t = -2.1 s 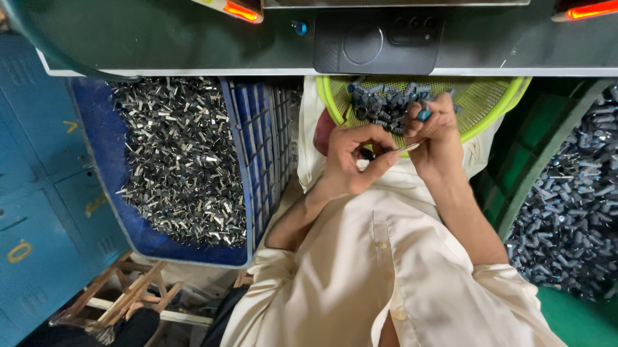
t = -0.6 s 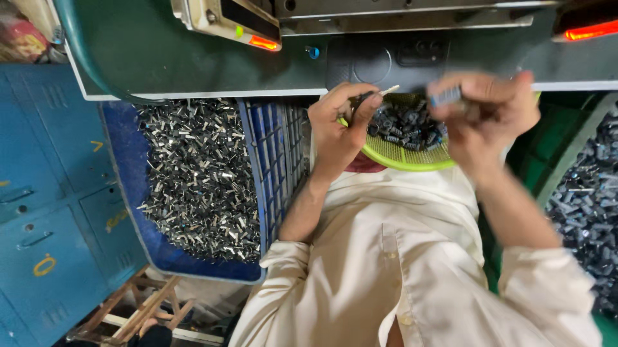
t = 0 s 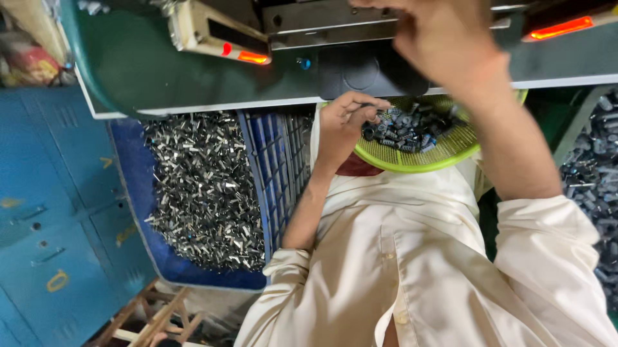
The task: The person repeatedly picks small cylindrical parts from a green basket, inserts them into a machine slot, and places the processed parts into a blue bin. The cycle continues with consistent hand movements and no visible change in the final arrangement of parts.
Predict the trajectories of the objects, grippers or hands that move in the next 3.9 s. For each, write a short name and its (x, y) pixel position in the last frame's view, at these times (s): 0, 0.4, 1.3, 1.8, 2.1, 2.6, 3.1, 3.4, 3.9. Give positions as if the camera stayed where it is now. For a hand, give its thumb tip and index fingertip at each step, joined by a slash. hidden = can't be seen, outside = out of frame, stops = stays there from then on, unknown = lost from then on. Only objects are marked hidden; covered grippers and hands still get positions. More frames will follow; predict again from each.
small dark part with metal strip: (371, 105) (366, 141) (387, 138) (375, 144) (369, 147) (360, 151) (363, 155) (387, 151) (383, 150)
left hand: (373, 111)/(378, 105) (371, 146)/(375, 136) (404, 126)/(398, 122) (350, 14)/outside (334, 7)/outside (375, 143)/(380, 133) (392, 151)/(390, 147) (401, 156)/(394, 142) (403, 154)/(394, 144)
right hand: (419, 22)/(389, 9) outside/(447, 9) (416, 156)/(423, 147) (410, 142)/(415, 142) (448, 143)/(458, 142) (510, 138)/(521, 117) unknown

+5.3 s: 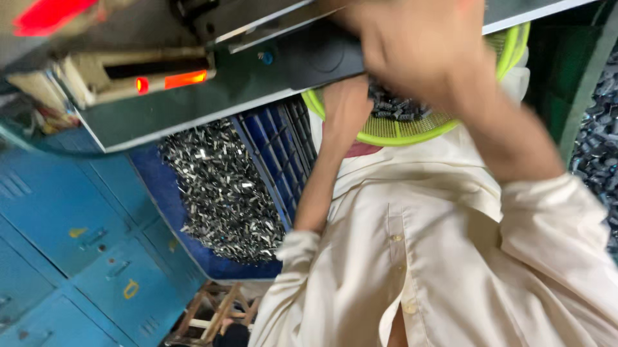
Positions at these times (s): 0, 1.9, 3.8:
left hand: (372, 86)/(372, 62) (342, 139)/(331, 130) (394, 91)/(395, 77)

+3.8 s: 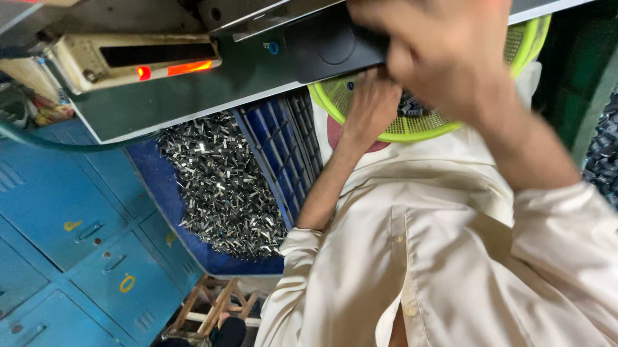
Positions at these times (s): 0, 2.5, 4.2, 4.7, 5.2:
left hand: (401, 84)/(403, 71) (335, 145)/(350, 143) (430, 82)/(440, 58) (461, 167)/(493, 135) outside
right hand: (411, 45)/(390, 44) (381, 88)/(378, 55) (426, 98)/(414, 83) (551, 87)/(549, 63) outside

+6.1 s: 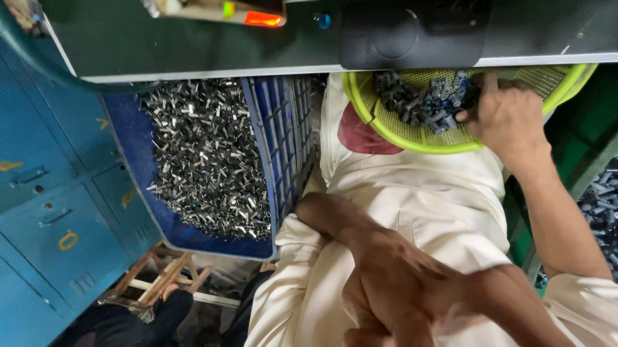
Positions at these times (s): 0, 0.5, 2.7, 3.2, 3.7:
left hand: outside outside (411, 139)/(414, 121) (433, 104)/(438, 92) (428, 135)/(437, 119)
right hand: (459, 120)/(491, 86) (460, 123)/(471, 120) unknown

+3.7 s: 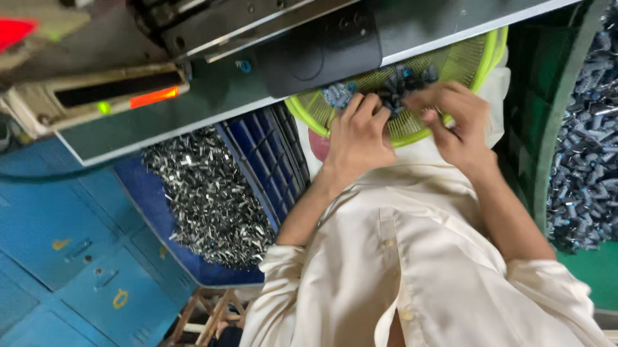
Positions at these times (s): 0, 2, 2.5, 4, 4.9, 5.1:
left hand: (385, 130)/(388, 114) (328, 152)/(333, 151) (344, 134)/(337, 119) (357, 114)/(345, 88) (337, 123)/(347, 101) (371, 135)/(368, 112)
right hand: (411, 113)/(412, 99) (350, 30)/outside (363, 128)/(366, 119) (360, 43)/(342, 42) (372, 132)/(363, 121) (387, 134)/(380, 122)

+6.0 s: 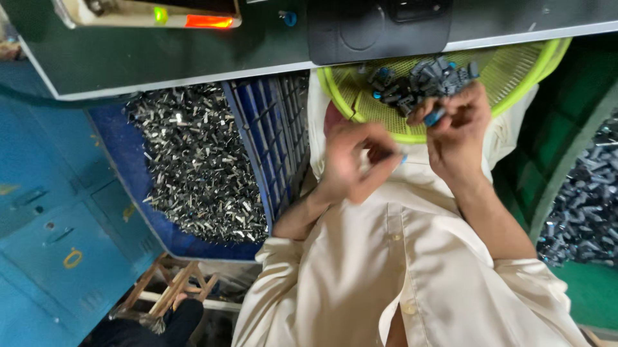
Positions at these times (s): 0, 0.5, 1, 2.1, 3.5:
grey cylindrical part with blue end: (434, 118) (451, 52) hidden hidden hidden
grey cylindrical part with blue end: (400, 157) (354, 105) (364, 112) (392, 124) hidden
left hand: (399, 147)/(396, 141) (366, 132)/(369, 137) (368, 144)/(367, 140) (376, 130)/(372, 129) (402, 81)/(405, 79)
right hand: (430, 109)/(452, 101) (455, 50)/(486, 46) unknown

